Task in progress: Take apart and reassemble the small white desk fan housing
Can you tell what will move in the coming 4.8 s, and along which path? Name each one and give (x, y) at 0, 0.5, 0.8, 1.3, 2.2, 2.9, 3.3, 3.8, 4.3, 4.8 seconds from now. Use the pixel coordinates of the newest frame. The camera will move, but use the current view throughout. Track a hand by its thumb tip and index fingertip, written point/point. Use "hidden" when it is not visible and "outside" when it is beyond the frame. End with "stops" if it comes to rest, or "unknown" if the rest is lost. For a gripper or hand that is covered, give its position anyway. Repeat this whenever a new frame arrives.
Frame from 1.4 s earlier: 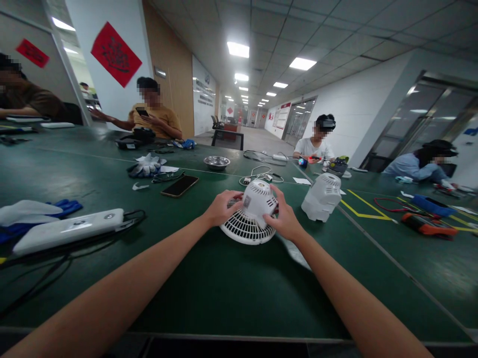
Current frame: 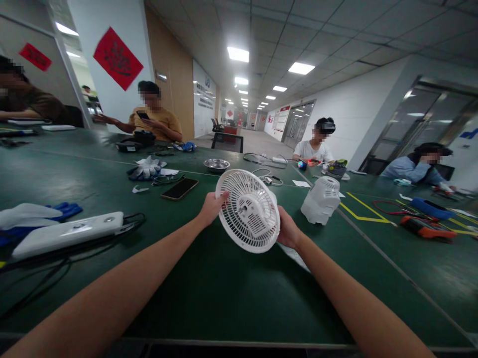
white vented dome motor cover: (272, 197) (281, 197) (286, 197) (278, 191) (278, 191) hidden hidden hidden hidden (283, 201)
tall white plastic fan housing: (320, 201) (320, 201) (320, 201) (324, 199) (315, 191) (275, 171) (306, 189) (311, 194) (312, 197) (313, 200)

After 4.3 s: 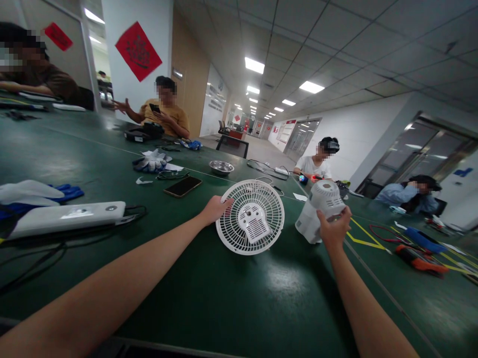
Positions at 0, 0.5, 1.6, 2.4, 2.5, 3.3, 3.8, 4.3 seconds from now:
white round fan grille with motor: (250, 217) (249, 217) (247, 214) (247, 226) (243, 230) stops
white vented dome motor cover: hidden (285, 214) (282, 215) (282, 215) (282, 215) (281, 214) (280, 210) (259, 215)

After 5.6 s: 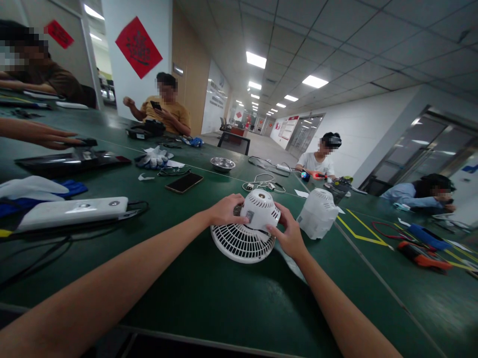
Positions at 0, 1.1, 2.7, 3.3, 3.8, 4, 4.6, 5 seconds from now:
right hand: (267, 226)/(274, 203) (267, 223)/(273, 202) (269, 217)/(273, 201) (272, 210)/(274, 200) (273, 214)/(277, 200) (272, 217)/(277, 201) (267, 223)/(275, 201) (264, 229)/(276, 208)

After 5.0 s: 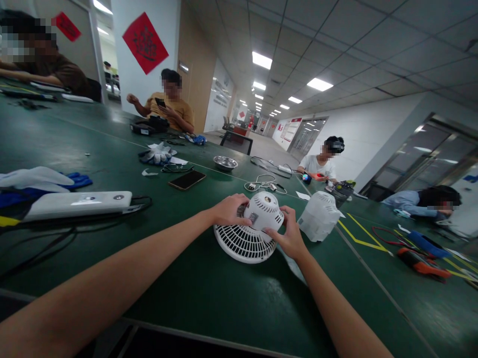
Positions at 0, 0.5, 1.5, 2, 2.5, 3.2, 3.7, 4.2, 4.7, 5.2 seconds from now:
white vented dome motor cover: (264, 212) (263, 213) (263, 212) (263, 212) (266, 210) (288, 201) (268, 207) (262, 213) stops
right hand: (266, 229)/(278, 209) (266, 229)/(276, 204) (268, 226)/(277, 204) (269, 226)/(276, 204) (267, 226)/(282, 203) (286, 214)/(299, 202) (268, 224)/(286, 201) (265, 227)/(278, 203) stops

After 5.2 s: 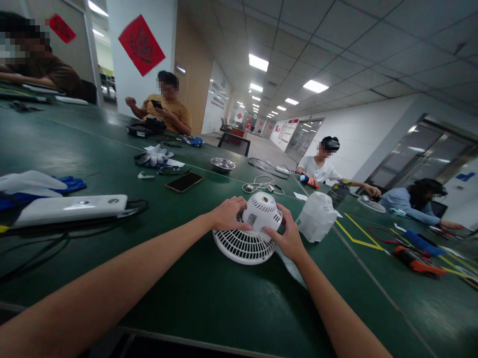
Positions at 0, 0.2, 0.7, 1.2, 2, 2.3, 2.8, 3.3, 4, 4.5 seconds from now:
white vented dome motor cover: (262, 214) (262, 213) (261, 213) (261, 213) (262, 214) (264, 211) (301, 201) (297, 201) (295, 201) (287, 205)
right hand: (266, 228)/(275, 204) (266, 228)/(275, 204) (265, 228)/(274, 204) (265, 228)/(274, 204) (265, 228)/(273, 204) (266, 227)/(281, 203) (300, 210)/(313, 204) (295, 210)/(307, 205) (293, 211)/(306, 205) (289, 210)/(296, 207)

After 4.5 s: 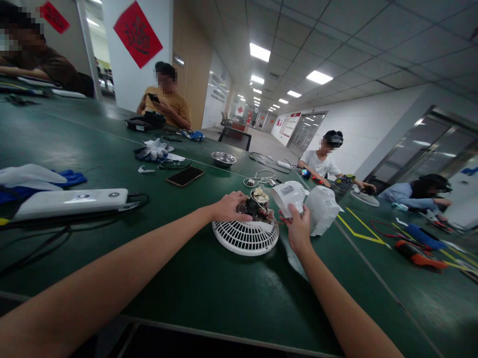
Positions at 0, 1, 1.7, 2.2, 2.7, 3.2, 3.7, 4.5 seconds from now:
white vented dome motor cover: (289, 199) (281, 204) (283, 202) (267, 208) stops
left hand: (252, 219)/(252, 201) (243, 211)/(253, 203) (261, 221)/(256, 202) (253, 219)/(254, 197) (254, 223)/(255, 203) (254, 222)/(256, 200) (255, 220)/(254, 203) (258, 219)/(253, 206)
right hand: (291, 204)/(298, 201) (294, 205)/(285, 203) (288, 208)/(296, 193) (269, 219)/(283, 192) (271, 220)/(283, 193) (272, 219)/(284, 193) (272, 219)/(283, 193) (270, 223)/(276, 199)

